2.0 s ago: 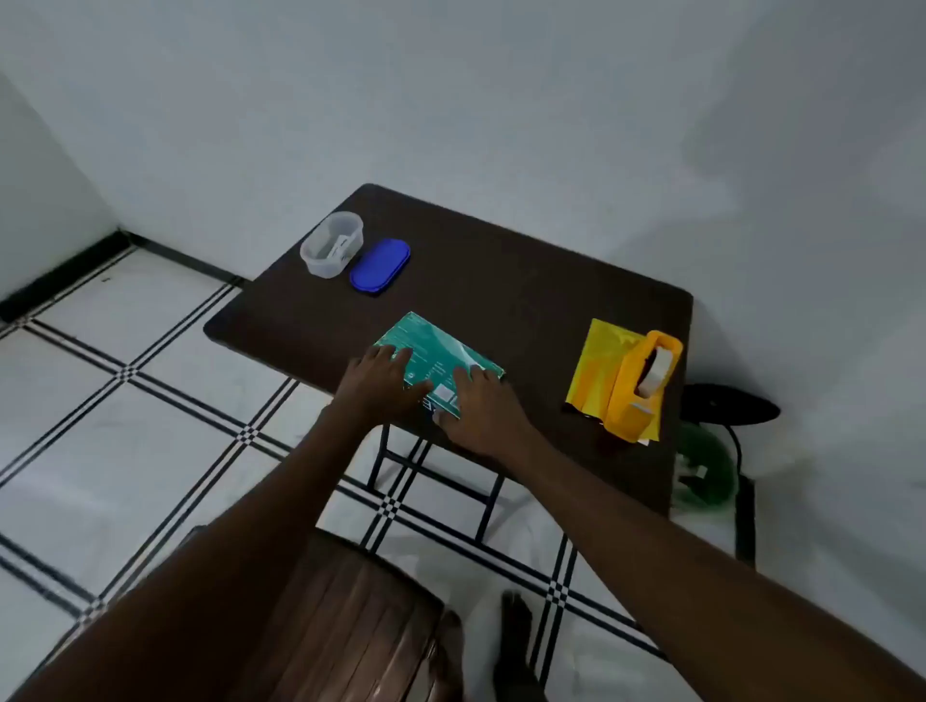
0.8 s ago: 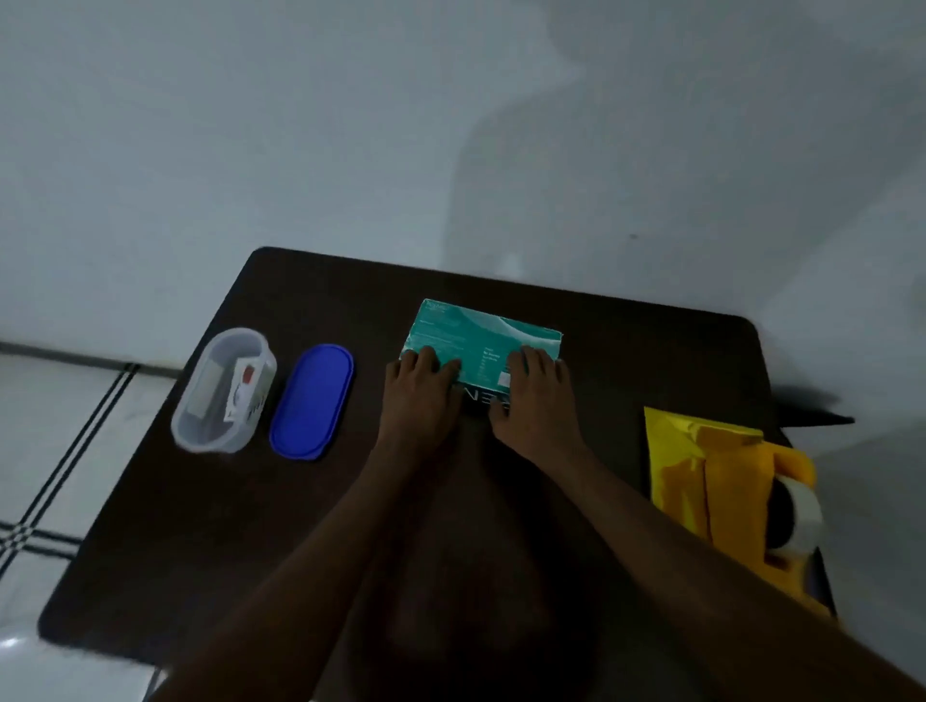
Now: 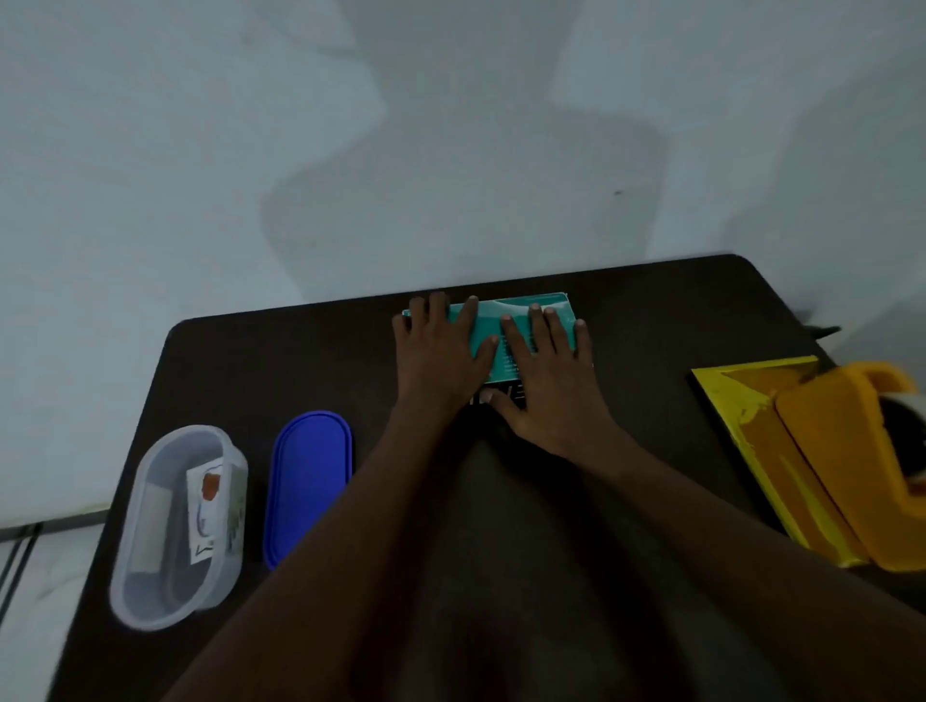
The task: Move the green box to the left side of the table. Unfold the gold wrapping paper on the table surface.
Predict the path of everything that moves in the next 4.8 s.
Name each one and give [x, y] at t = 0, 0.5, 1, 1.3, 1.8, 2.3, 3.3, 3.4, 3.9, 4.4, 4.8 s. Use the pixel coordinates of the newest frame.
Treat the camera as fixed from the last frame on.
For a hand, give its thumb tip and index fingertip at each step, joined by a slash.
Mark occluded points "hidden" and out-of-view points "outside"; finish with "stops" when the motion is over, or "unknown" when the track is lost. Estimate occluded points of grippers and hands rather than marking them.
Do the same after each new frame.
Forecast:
green tissue box: [489, 344] [497, 402] [502, 569] outside outside outside hidden hidden hidden outside outside
gold foil wrapping paper: [770, 441] [770, 441] [770, 441] [770, 441] [770, 441] [770, 441] [779, 456] [777, 451] [760, 442] [623, 470] [590, 491]
yellow tape dispenser: [872, 456] [872, 456] [872, 456] [872, 456] hidden hidden [910, 507] [904, 515] [924, 558] [844, 602] [805, 645]
left hand: [488, 338]/[466, 299] [500, 341]/[471, 331] [495, 481]/[456, 465] [423, 611]/[364, 557] outside outside [782, 449]/[735, 463] [774, 450]/[746, 462] [742, 445]/[734, 460] [558, 473]/[548, 492] [528, 488]/[504, 520]
right hand: [483, 390]/[512, 320] [482, 421]/[516, 352] [557, 539]/[566, 488] [469, 673]/[476, 571] outside/[275, 684] outside/[317, 642] [890, 507]/outside [904, 508]/outside [897, 528]/outside [787, 520]/[834, 506] [735, 524]/[787, 503]

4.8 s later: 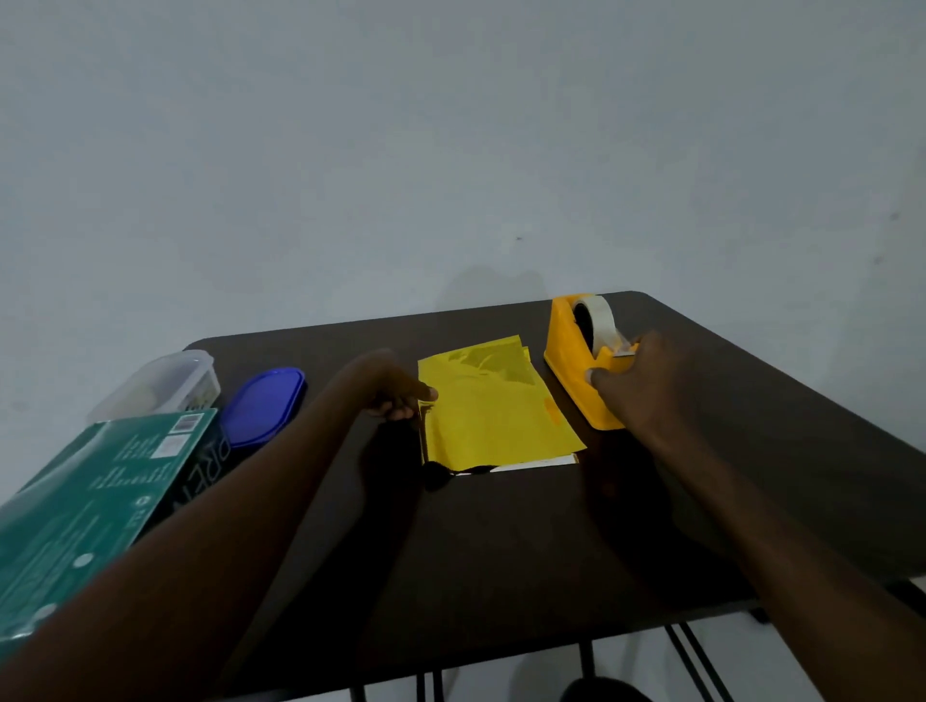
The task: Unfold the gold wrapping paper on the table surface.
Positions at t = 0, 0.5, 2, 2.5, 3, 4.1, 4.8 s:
gold foil wrapping paper: [495, 408] [503, 406] [454, 368] [420, 414] [430, 446] [431, 432] [437, 433]
yellow tape dispenser: [590, 362] [575, 342] [596, 362] stops
left hand: [435, 393]/[409, 408] [498, 409]/[487, 394] [419, 439]/[394, 358] [386, 368]/[387, 350] [429, 386]/[414, 364] [419, 383]/[383, 354] [423, 395]/[385, 365]
right hand: [586, 371]/[627, 354] [570, 348]/[608, 293] [467, 317]/[463, 279] [448, 356]/[443, 316] [446, 412]/[469, 407] [457, 372]/[477, 347] [459, 384]/[479, 357]

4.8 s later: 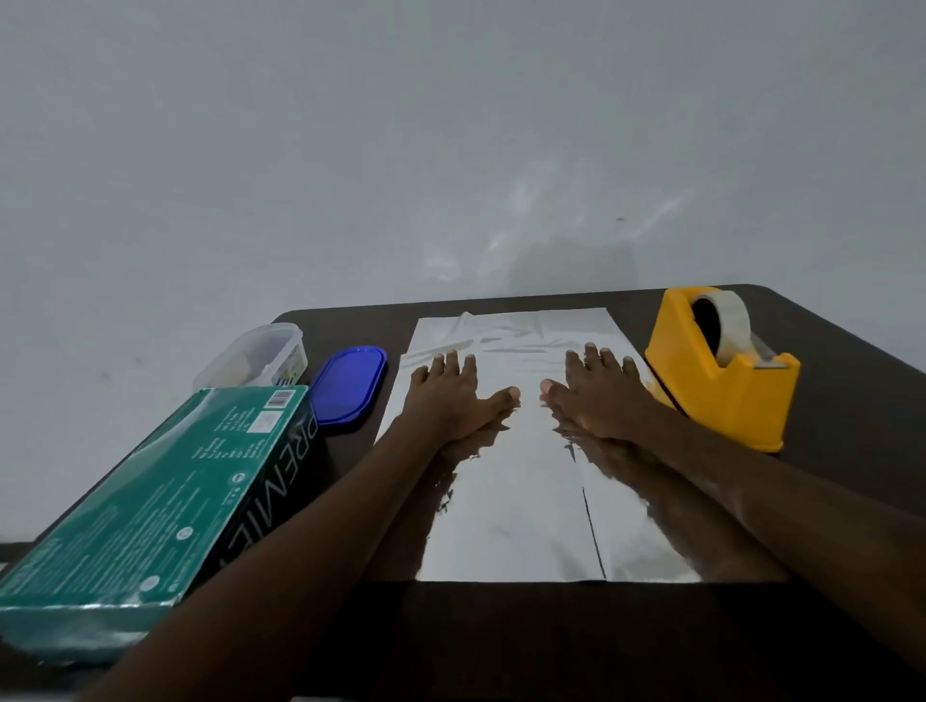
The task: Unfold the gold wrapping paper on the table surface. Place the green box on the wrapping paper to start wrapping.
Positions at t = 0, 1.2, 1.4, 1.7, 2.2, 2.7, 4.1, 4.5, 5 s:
green tissue box: [162, 504] [162, 504] [162, 504] [162, 504] [162, 504] [162, 504] [398, 385] [515, 337] [518, 357]
left hand: [510, 390]/[468, 353] [500, 348]/[483, 343] [507, 348]/[484, 340] [519, 353]/[491, 339] [520, 349]/[486, 325] [497, 350]/[471, 329] [449, 354]/[405, 315] [503, 348]/[437, 324] [496, 360]/[450, 334]
right hand: [549, 380]/[570, 351] [525, 434]/[536, 392] [538, 445]/[547, 396] [534, 413]/[548, 372] [536, 411]/[559, 370] [532, 396]/[555, 360] [479, 293]/[480, 313] [602, 311]/[596, 327] [611, 339]/[610, 356]

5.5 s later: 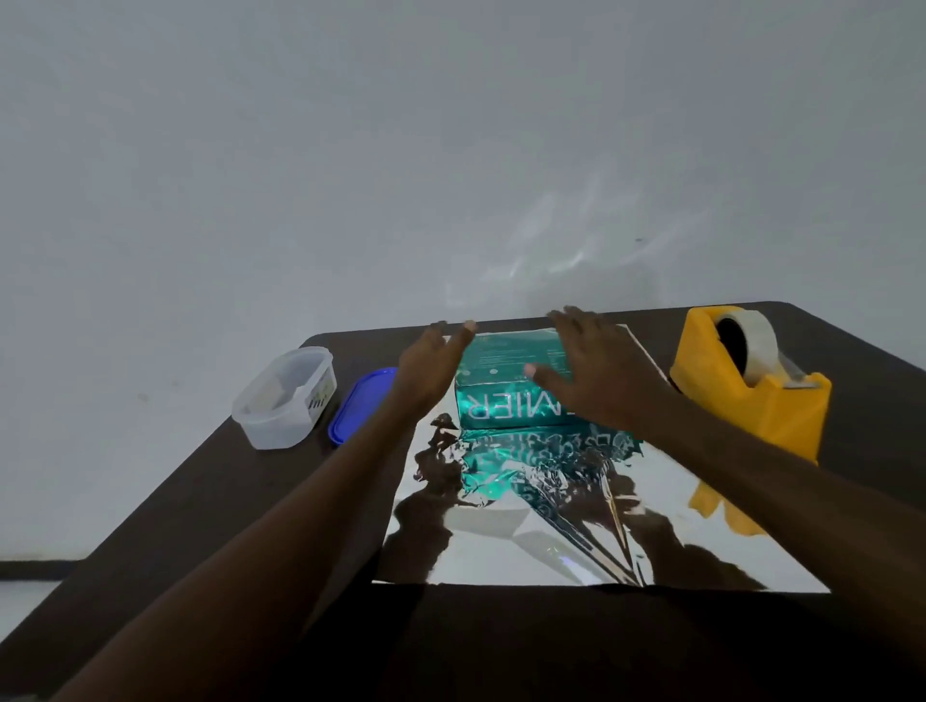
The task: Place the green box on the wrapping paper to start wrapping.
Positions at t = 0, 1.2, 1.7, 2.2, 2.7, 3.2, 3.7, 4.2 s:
green tissue box: [532, 381] [548, 380] [546, 382] [543, 384] [543, 393] [544, 394] [543, 404] [537, 397]
gold foil wrapping paper: [564, 463] [556, 479] [555, 457] [540, 456] [556, 453] [559, 456] [555, 454] [546, 441]
left hand: [473, 322]/[455, 332] [478, 341]/[475, 334] [481, 333]/[483, 326] [485, 348]/[485, 348] [493, 388]/[491, 360] [518, 385]/[512, 363] [514, 390]/[513, 374] [499, 392]/[503, 383]
right hand: [527, 363]/[554, 315] [509, 402]/[525, 337] [518, 399]/[543, 348] [535, 395]/[557, 371] [567, 375]/[576, 355] [588, 383]/[571, 356] [596, 402]/[582, 371] [574, 379]/[578, 375]

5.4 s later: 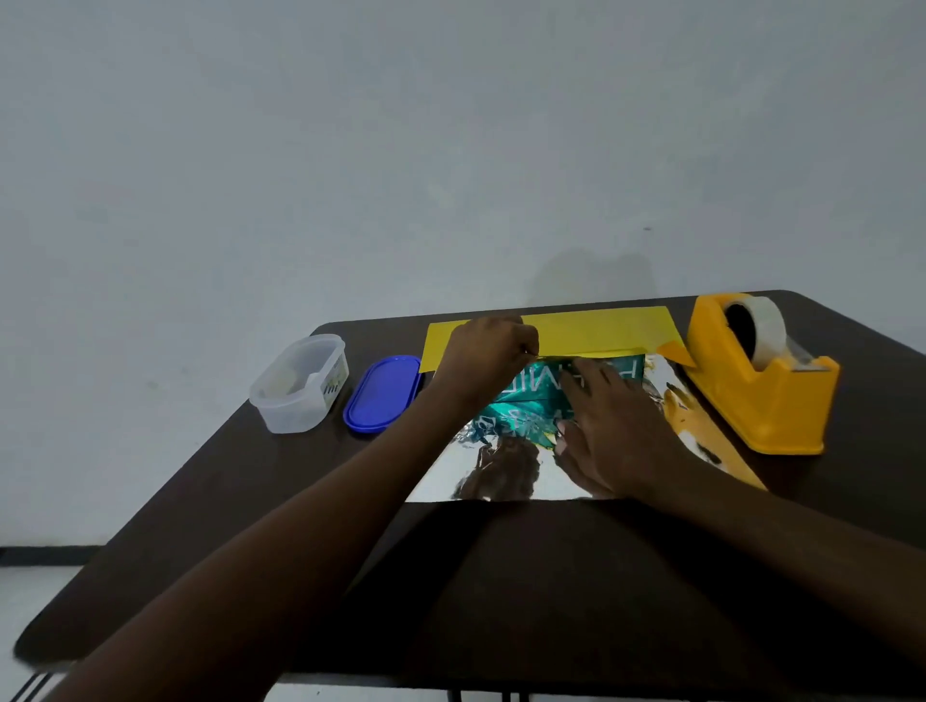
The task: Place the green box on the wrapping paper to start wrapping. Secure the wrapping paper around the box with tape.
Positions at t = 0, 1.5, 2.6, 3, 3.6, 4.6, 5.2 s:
piece of clear tape: hidden hidden hidden hidden hidden [701, 350] [568, 356]
left hand: [529, 352]/[533, 353] [477, 371]/[479, 347] [547, 354]/[554, 354] [550, 355]/[557, 357] [550, 353]/[558, 354] [557, 356]/[563, 356] [549, 359]/[556, 353]
right hand: [560, 431]/[567, 378] [606, 359]/[598, 354] [809, 335]/[823, 330] [790, 356]/[816, 369] [834, 356]/[836, 367] [698, 350]/[698, 366] [565, 344]/[585, 368]

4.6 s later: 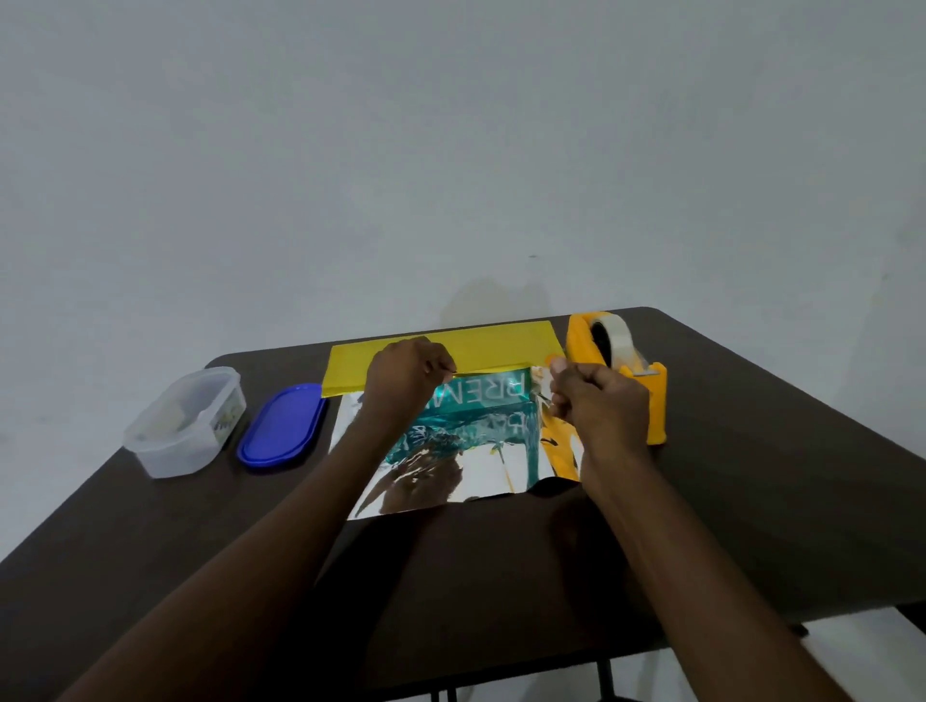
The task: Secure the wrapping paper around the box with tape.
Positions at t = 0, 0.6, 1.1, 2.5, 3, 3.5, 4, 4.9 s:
piece of clear tape: [556, 362] [458, 374] [462, 381] hidden hidden hidden hidden hidden
left hand: [446, 375]/[452, 374] [440, 377]/[446, 372] [456, 367]/[444, 370] [442, 392]/[454, 366] [558, 379]/[542, 327] [627, 414]/[595, 305] [620, 418]/[596, 305] [586, 406]/[567, 306]
right hand: [554, 362]/[554, 376] [454, 363]/[474, 384] [470, 384]/[487, 396] [514, 365]/[501, 364] [632, 337]/[652, 346] [634, 349]/[637, 352] [647, 390]/[640, 395] [640, 401]/[631, 402]

